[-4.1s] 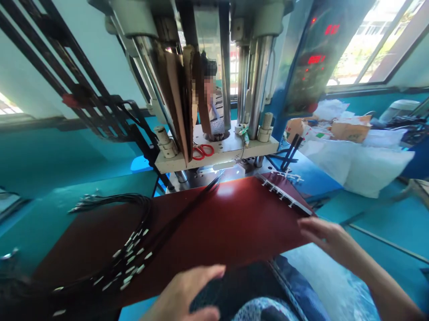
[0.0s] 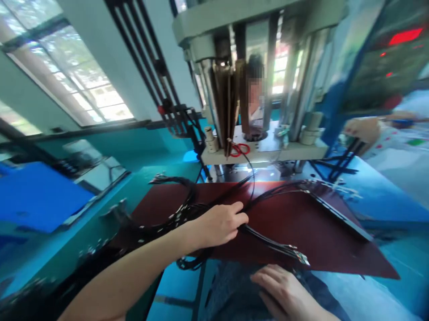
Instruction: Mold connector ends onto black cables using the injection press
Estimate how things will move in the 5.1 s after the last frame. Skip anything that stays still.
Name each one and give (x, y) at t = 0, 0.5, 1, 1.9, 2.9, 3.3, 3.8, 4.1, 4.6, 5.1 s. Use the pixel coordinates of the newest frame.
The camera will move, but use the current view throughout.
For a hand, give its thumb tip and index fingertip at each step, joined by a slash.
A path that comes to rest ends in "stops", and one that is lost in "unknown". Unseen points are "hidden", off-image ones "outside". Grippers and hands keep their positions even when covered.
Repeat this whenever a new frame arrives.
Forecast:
bundle of black cables: (241, 218) (262, 231) (282, 243) (286, 244) (275, 241) (283, 245) (291, 251) (291, 252) (289, 247) (290, 248)
dark metal connector jig bar: (340, 215) (340, 215) (340, 215) (340, 215) (324, 207) (312, 207) (317, 210) (317, 209) (317, 208) (311, 208)
left hand: (234, 228)/(243, 225) (244, 242)/(263, 237) unknown
right hand: (264, 290)/(248, 287) (284, 234)/(270, 214) (288, 209)/(275, 215) (288, 207)/(275, 199) (355, 237)/(349, 231) (326, 222)/(317, 228) (323, 221)/(315, 230) (323, 221)/(312, 227) (325, 221)/(311, 223) (321, 221)/(307, 210)

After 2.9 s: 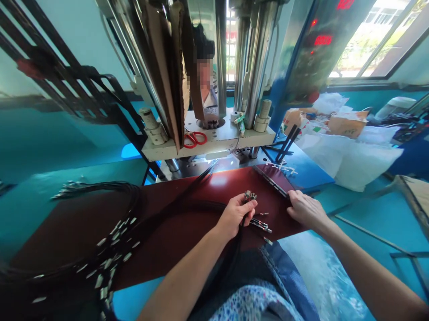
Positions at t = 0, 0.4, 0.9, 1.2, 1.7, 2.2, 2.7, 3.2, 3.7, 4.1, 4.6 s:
bundle of black cables: (239, 230) (246, 231) (253, 233) (253, 234) (251, 230) (252, 230) (250, 229) (249, 225) (248, 224) (247, 222) (242, 220)
dark metal connector jig bar: (275, 185) (267, 189) (269, 192) (269, 191) (269, 189) (265, 191) (260, 191) stops
left hand: (260, 202)/(253, 204) (273, 210)/(263, 211) (273, 214)/(274, 217) (273, 214)/(274, 216) (270, 201)/(267, 207) (268, 204)/(264, 208) (264, 199)/(260, 204) (270, 200)/(264, 202) (267, 197)/(261, 204) (264, 200)/(258, 204) (255, 190)/(253, 199)
right hand: (294, 204)/(290, 200) (277, 199)/(271, 206) (276, 199)/(270, 208) (275, 199)/(267, 206) (277, 199)/(266, 202) (274, 199)/(263, 191) (269, 201)/(261, 193) (270, 200)/(260, 194) (267, 200)/(258, 194) (266, 202)/(257, 194) (269, 200)/(260, 194)

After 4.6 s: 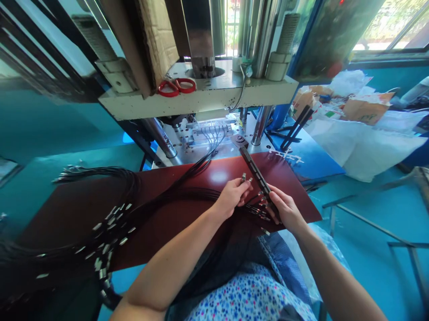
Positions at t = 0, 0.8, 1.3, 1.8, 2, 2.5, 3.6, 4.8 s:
bundle of black cables: (239, 210) (240, 210) (231, 202) (237, 207) (237, 206) (236, 207) (231, 203) (230, 201)
left hand: (255, 180)/(252, 189) (260, 187)/(256, 193) (240, 167)/(238, 177) (252, 182)/(246, 184) (251, 182)/(246, 185) (250, 181)/(246, 186) (245, 178)/(239, 181) (238, 171)/(238, 177)

